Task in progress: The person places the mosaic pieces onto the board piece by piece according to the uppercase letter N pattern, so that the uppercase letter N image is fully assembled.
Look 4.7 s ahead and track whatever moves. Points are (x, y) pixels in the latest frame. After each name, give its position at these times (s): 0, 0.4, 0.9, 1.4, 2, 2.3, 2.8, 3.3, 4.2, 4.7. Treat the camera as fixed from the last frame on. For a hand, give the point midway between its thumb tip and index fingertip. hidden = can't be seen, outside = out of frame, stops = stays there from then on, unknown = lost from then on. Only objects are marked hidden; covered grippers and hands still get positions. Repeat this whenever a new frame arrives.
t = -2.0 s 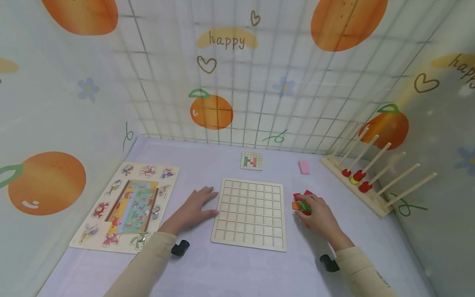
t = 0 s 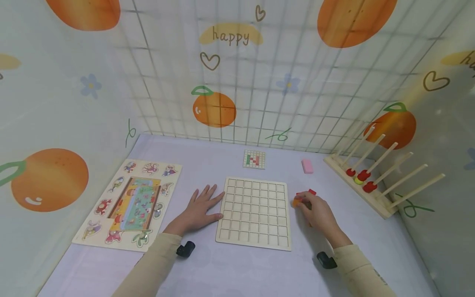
orange square mosaic tile: (295, 203) (292, 201) (284, 199) (273, 200) (264, 200) stops
right hand: (294, 202) (290, 199) (282, 197) (272, 198) (262, 199) (262, 200) (262, 202) (261, 202) (262, 200) (270, 201)

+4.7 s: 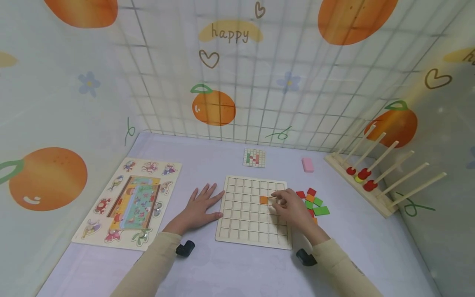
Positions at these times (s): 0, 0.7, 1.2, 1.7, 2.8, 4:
orange square mosaic tile: (315, 220) (315, 220) (315, 220) (311, 221) (302, 216) (296, 212)
right hand: (270, 200) (293, 208) (307, 218) (310, 222) (299, 218) (294, 211)

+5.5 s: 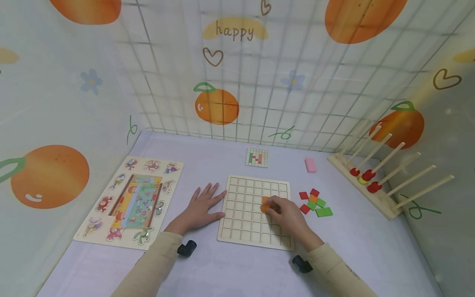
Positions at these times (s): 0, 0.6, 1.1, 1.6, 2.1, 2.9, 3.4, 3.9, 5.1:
right hand: (263, 209) (264, 210) (264, 210) (263, 210) (265, 211) (285, 208) (303, 203) (311, 200) (309, 199)

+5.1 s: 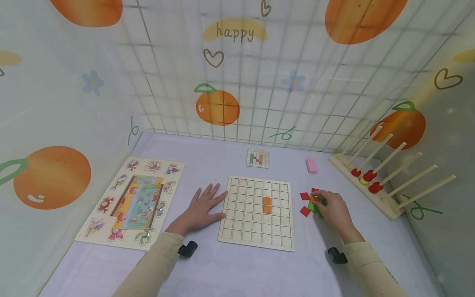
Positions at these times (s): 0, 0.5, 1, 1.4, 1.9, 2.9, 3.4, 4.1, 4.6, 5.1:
orange square mosaic tile: (313, 199) (313, 198) (312, 198) (306, 200) (294, 206) (274, 217) (267, 218) stops
right hand: (310, 199) (310, 197) (310, 196) (304, 199) (293, 204) (271, 217) (265, 218) stops

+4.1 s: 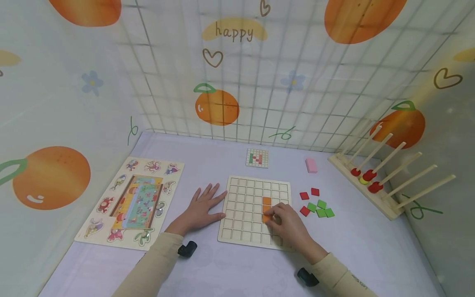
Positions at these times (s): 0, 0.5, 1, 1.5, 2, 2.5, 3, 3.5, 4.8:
right hand: (263, 219) (263, 221) (263, 220) (269, 219) (284, 215) (298, 213) stops

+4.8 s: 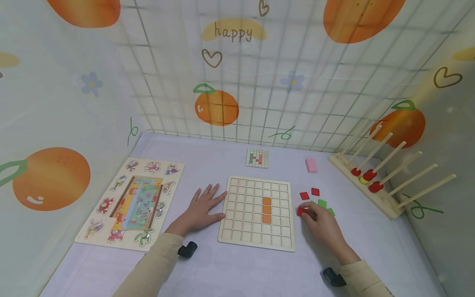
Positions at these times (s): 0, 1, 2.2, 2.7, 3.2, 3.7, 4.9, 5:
red square mosaic tile: (301, 211) (281, 220) (266, 228) stops
right hand: (299, 211) (279, 220) (265, 230) (265, 230) (264, 230) (266, 228) (297, 200) (299, 199)

